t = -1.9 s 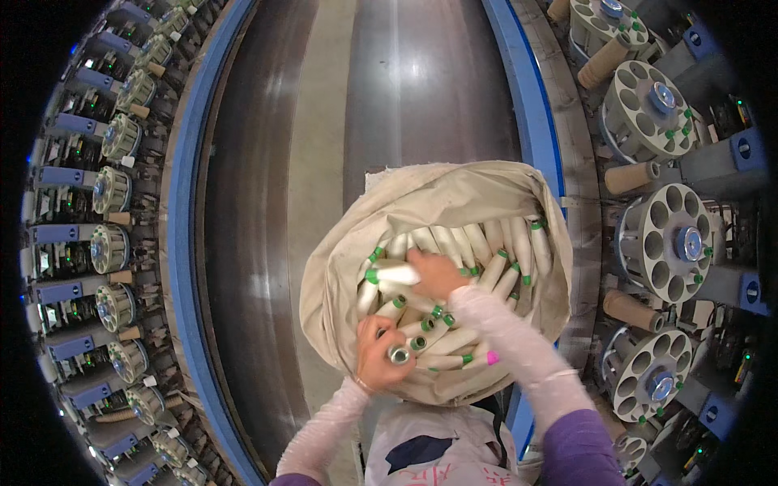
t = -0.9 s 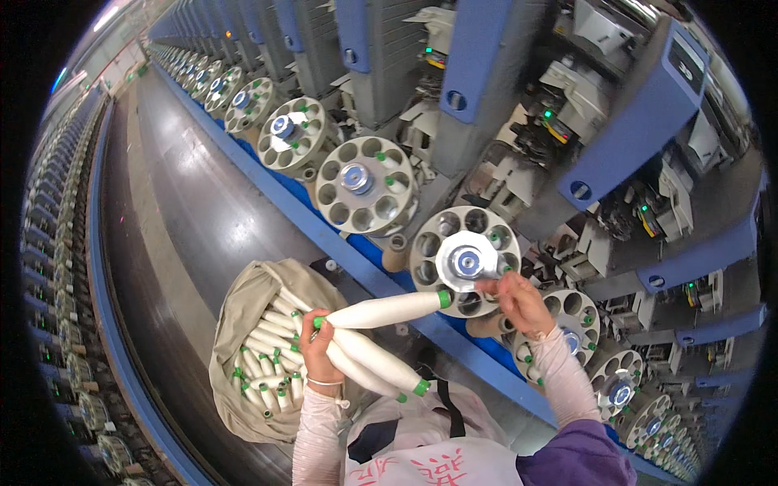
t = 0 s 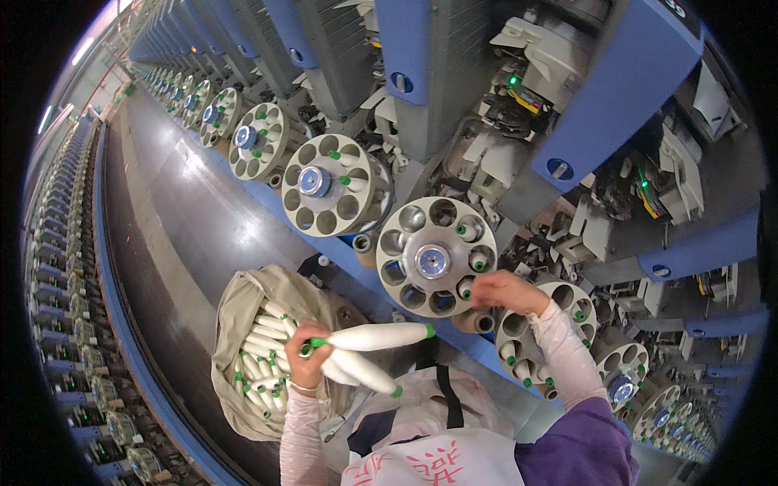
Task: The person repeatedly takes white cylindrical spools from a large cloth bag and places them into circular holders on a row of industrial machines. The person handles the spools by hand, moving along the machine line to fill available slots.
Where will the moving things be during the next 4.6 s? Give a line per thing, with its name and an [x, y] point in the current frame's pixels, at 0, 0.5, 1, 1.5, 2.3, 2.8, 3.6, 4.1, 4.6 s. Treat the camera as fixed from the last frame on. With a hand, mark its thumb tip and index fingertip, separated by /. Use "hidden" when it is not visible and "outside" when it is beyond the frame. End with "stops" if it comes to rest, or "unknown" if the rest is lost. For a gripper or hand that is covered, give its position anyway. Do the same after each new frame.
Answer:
bunch of white yarn spools: [362, 355] [388, 329] [382, 316] [345, 325] [305, 309] [349, 310] [320, 336] [262, 287] [341, 258]
left hand: [332, 346]/[325, 334] [377, 308]/[363, 310] [386, 311]/[382, 312] [293, 314]/[286, 315] [256, 286]/[269, 286] [295, 283]/[306, 285] [311, 303]/[311, 297] [206, 279]/[217, 278] [338, 230]/[356, 231]
right hand: [468, 288]/[471, 304] [408, 306]/[403, 294] [438, 253]/[436, 270] [429, 254]/[421, 221] [396, 253]/[396, 267] [402, 289]/[402, 293] [436, 261]/[436, 257] [302, 267]/[311, 262] [316, 174]/[313, 158]

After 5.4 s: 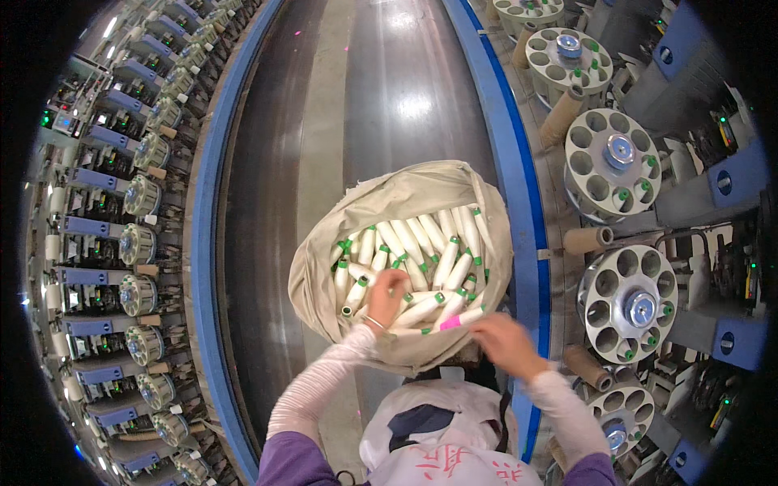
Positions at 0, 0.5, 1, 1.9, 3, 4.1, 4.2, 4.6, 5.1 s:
large cloth bag of spools: [401, 267] [408, 252] stops
bunch of white yarn spools: hidden hidden [521, 296] [563, 326] [578, 320] [560, 268] [590, 281] [565, 237] [601, 258]
left hand: [404, 285]/[405, 277] [400, 305]/[412, 259] [397, 304]/[411, 286] [558, 268]/[550, 270] [585, 279]/[567, 274] [534, 194]/[527, 198] [566, 212]/[563, 213] [520, 158]/[534, 177] [607, 249]/[602, 245]
right hand: [478, 335]/[474, 328] [421, 312]/[421, 309] [518, 297]/[512, 285] [671, 370]/[662, 380] [603, 330]/[602, 313] [601, 314]/[636, 257] [581, 305]/[616, 243] [603, 288]/[598, 291] [688, 299]/[678, 311]

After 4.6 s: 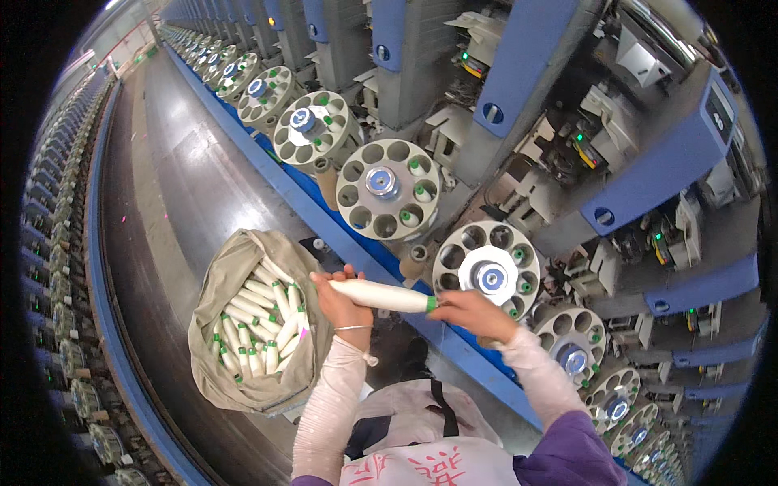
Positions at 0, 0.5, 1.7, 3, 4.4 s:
large cloth bag of spools: [260, 321] [260, 321] [248, 316] [233, 254] [233, 254]
bunch of white yarn spools: [382, 296] [422, 285] hidden hidden hidden
left hand: [309, 275]/[329, 277] [421, 275]/[415, 275] [235, 377]/[236, 367] [243, 316]/[249, 308] [288, 243]/[298, 239]
right hand: [429, 315]/[434, 312] [510, 260]/[508, 276] [321, 358]/[322, 356] [297, 287]/[291, 284] [429, 214]/[427, 227]

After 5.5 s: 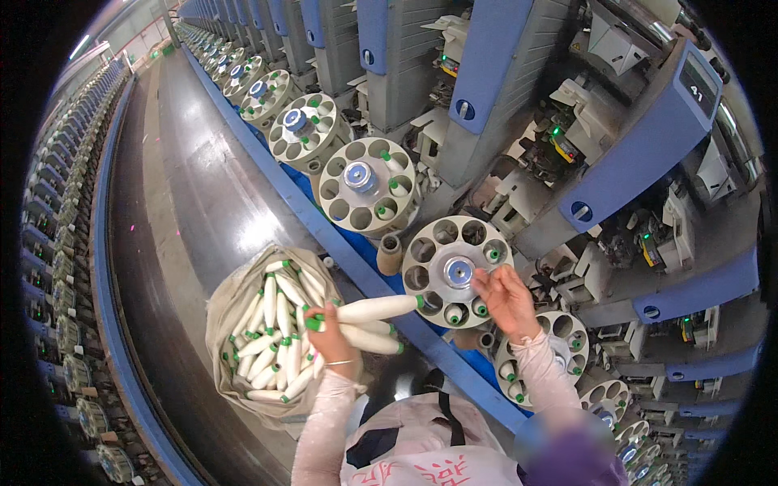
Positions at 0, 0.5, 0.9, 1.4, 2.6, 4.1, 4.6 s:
bunch of white yarn spools: [365, 326] [382, 358] [348, 343] [385, 292] [337, 224] hidden hidden
bunch of white yarn spools: hidden hidden hidden hidden hidden [223, 245] [257, 239]
left hand: [329, 304]/[325, 312] [385, 342]/[375, 342] [308, 315]/[296, 320] [385, 286]/[377, 291] [338, 222]/[326, 217] [198, 265]/[194, 264] [246, 219]/[250, 211]
right hand: [503, 268]/[498, 278] [467, 270]/[467, 264] [387, 342]/[387, 330] [462, 262]/[457, 272] [363, 174]/[367, 167] [231, 232]/[237, 220] [283, 230]/[289, 221]

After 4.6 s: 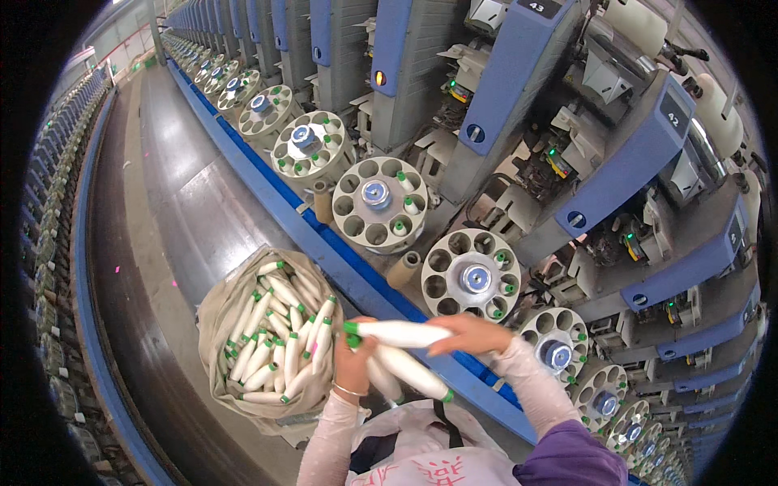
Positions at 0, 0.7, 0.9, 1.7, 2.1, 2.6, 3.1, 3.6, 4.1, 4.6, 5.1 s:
bunch of white yarn spools: [395, 357] [430, 337] [420, 340] [385, 313] [445, 326] [415, 318] [428, 318] [544, 368] hidden hidden hidden
left hand: [376, 336]/[371, 322] [387, 328]/[385, 317] [386, 331]/[377, 320] [346, 289]/[340, 292] [451, 312]/[447, 304] [368, 287]/[378, 292] [364, 278]/[374, 288] [546, 373]/[547, 362] [428, 367]/[429, 359] [234, 366]/[240, 369] [253, 365]/[245, 378]
right hand: [434, 349]/[423, 331] [483, 316]/[471, 313] [528, 262]/[527, 271] [490, 280]/[488, 289] [517, 245]/[516, 255] [430, 316]/[424, 302] [567, 313]/[562, 316] [571, 361]/[579, 352] [531, 320]/[531, 317] [288, 366]/[284, 365] [272, 314]/[275, 303]

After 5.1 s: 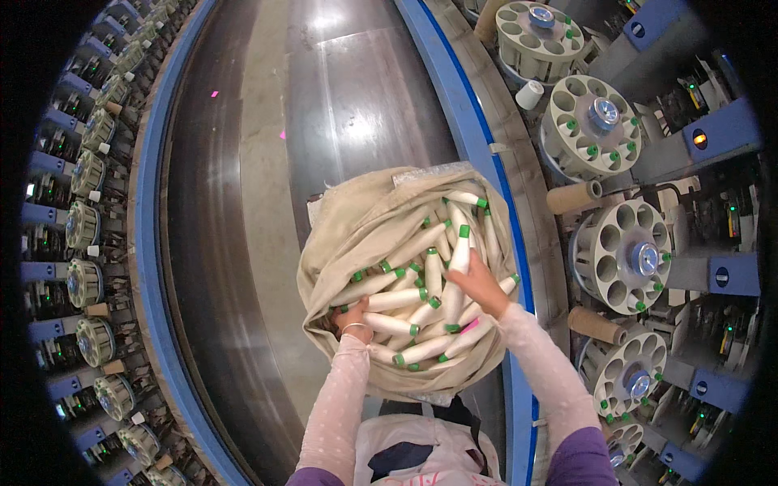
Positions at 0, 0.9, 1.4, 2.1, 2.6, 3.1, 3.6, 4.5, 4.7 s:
large cloth bag of spools: [407, 282] [415, 268] stops
bunch of white yarn spools: [457, 277] [534, 380] [586, 335] [586, 305] [602, 271] [597, 293] [607, 233] [614, 251] [593, 230]
left hand: [367, 296]/[342, 299] [551, 363]/[558, 341] [573, 291]/[567, 279] [574, 283]/[572, 269] [596, 212]/[580, 204] [604, 274]/[609, 268] [595, 162]/[577, 161] [600, 173]/[600, 193] [574, 133]/[579, 153]
right hand: [447, 274]/[454, 258] [535, 380]/[536, 334] [689, 332]/[679, 340] [652, 319]/[656, 315] [644, 303]/[635, 300] [666, 301]/[663, 306] [655, 259]/[643, 264] [630, 262]/[620, 253] [661, 329]/[653, 333]

